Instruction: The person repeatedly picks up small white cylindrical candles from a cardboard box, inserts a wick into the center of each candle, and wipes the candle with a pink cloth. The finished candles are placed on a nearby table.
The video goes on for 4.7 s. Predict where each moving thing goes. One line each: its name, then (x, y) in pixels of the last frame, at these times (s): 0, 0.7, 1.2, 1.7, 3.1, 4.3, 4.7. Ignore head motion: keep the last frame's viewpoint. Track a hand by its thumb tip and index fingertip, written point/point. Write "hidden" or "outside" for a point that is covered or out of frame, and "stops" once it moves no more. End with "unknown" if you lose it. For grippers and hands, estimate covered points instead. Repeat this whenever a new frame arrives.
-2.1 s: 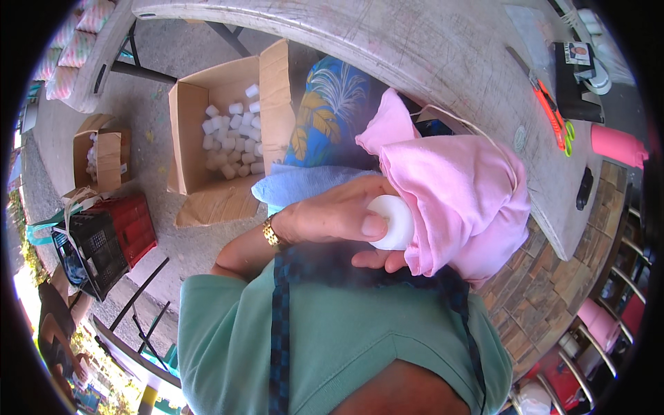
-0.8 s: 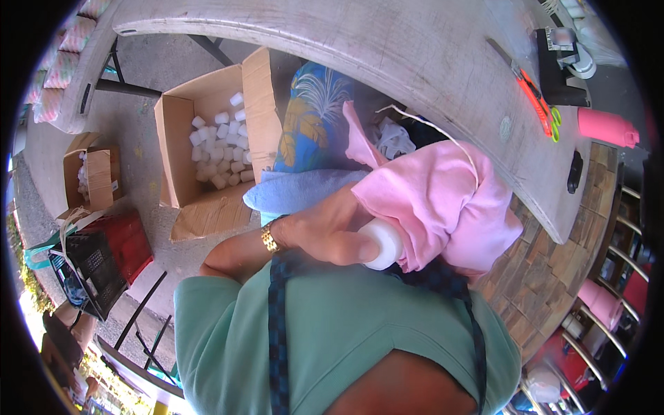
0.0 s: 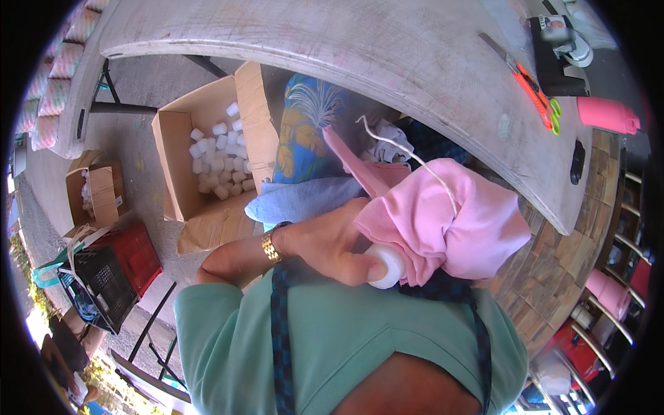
small white candle: (385, 266) (355, 154) hidden hidden (334, 97) (336, 97) outside
pink cloth: (444, 221) (407, 196) (412, 173) stops
white wick string: (413, 155) (420, 133) hidden hidden (414, 9) stops
orange utility knife: (525, 85) (525, 85) (525, 85) (510, 60) (389, 100) (394, 122) (479, 81)
left hand: (374, 278)/(413, 243) (364, 191)/(382, 130) unknown
right hand: (362, 205)/(358, 185) (432, 220)/(432, 212) (523, 159)/(525, 162) (521, 75)/(523, 66) (391, 135)/(376, 84) (394, 140)/(378, 98) (483, 104)/(488, 58)

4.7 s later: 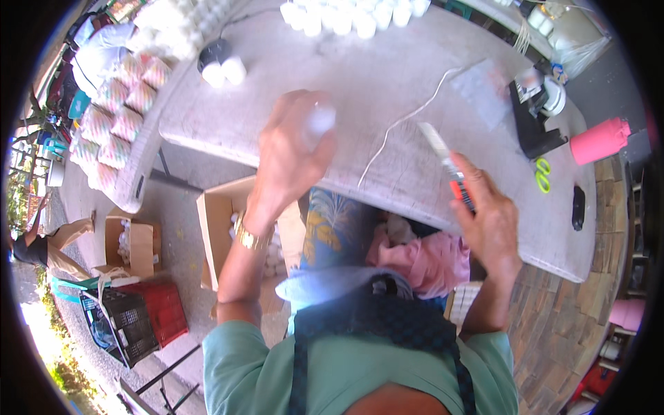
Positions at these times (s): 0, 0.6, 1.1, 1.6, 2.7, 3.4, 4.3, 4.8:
white wick string: (403, 118) (403, 118) (403, 118) (403, 118) (412, 129) (411, 157) (407, 160) (416, 158)
orange utility knife: (454, 176) (507, 150) (515, 164) stops
small white candle: hidden hidden hidden hidden (329, 203) (346, 219) (349, 223) (354, 222)
left hand: (323, 132)/(324, 96) (332, 38)/(345, 12) (247, 225)/(240, 217) (289, 242)/(282, 240) (308, 210)/(331, 172) (353, 236)/(350, 195) (360, 246)/(347, 196) (372, 256)/(329, 170)
right hand: (460, 195)/(456, 156) (500, 186)/(504, 157) (374, 193)/(368, 171) (401, 184)/(394, 161) (401, 202)/(396, 194) (385, 223)/(372, 213) (384, 217)/(377, 208) (396, 219)/(395, 214)

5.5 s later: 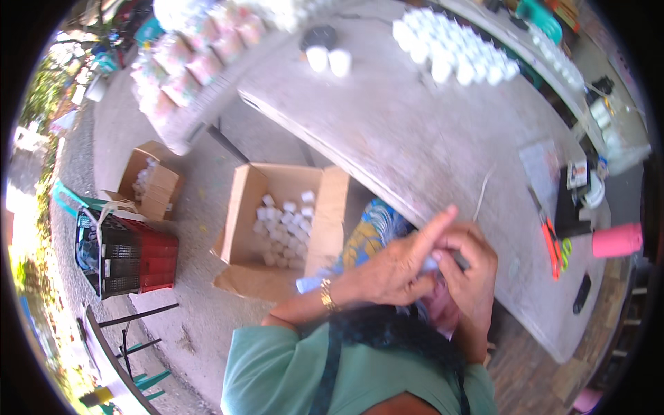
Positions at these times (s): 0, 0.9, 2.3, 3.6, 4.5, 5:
white wick string: (481, 197) (469, 223) hidden (433, 268) (456, 247) (404, 277)
small white candle: (428, 264) (432, 249) hidden (421, 245) (421, 265) (421, 268)
left hand: (420, 274)/(445, 204) (451, 254)/(456, 250) (446, 239)/(448, 231) (447, 255)/(449, 253) (449, 237)/(443, 246) (446, 241)/(446, 251)
right hand: (438, 250)/(440, 241) (485, 234)/(489, 234) (461, 233)/(462, 229) (461, 249)/(475, 254) (468, 253)/(480, 253) (448, 252)/(458, 248)

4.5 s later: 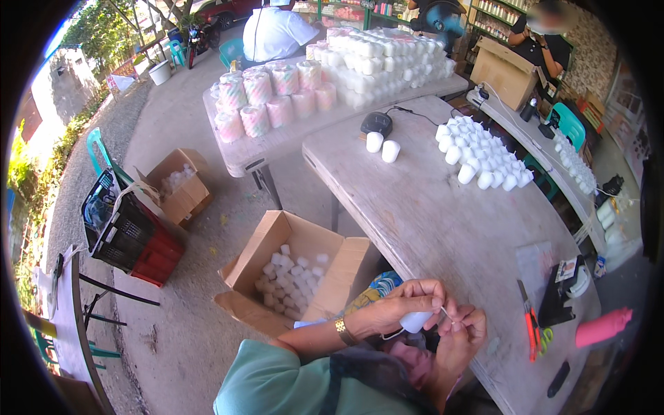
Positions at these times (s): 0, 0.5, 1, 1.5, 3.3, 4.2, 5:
white wick string: (445, 312) (398, 330) (396, 330) hidden hidden hidden (455, 272)
small white candle: (415, 320) (415, 321) (415, 319) (412, 319) (408, 324) (407, 317) (445, 290)
left hand: (442, 301)/(436, 308) (439, 303)/(437, 312) (438, 298)/(436, 308) (439, 298)/(433, 308) (434, 302)/(428, 312) (432, 291)/(429, 304) (456, 294)/(458, 260)
right hand: (454, 321)/(464, 322) (438, 319)/(446, 317) (442, 318)/(446, 312) (441, 319)/(443, 314) (438, 321)/(440, 314) (441, 313)/(443, 310) (439, 305)/(457, 282)

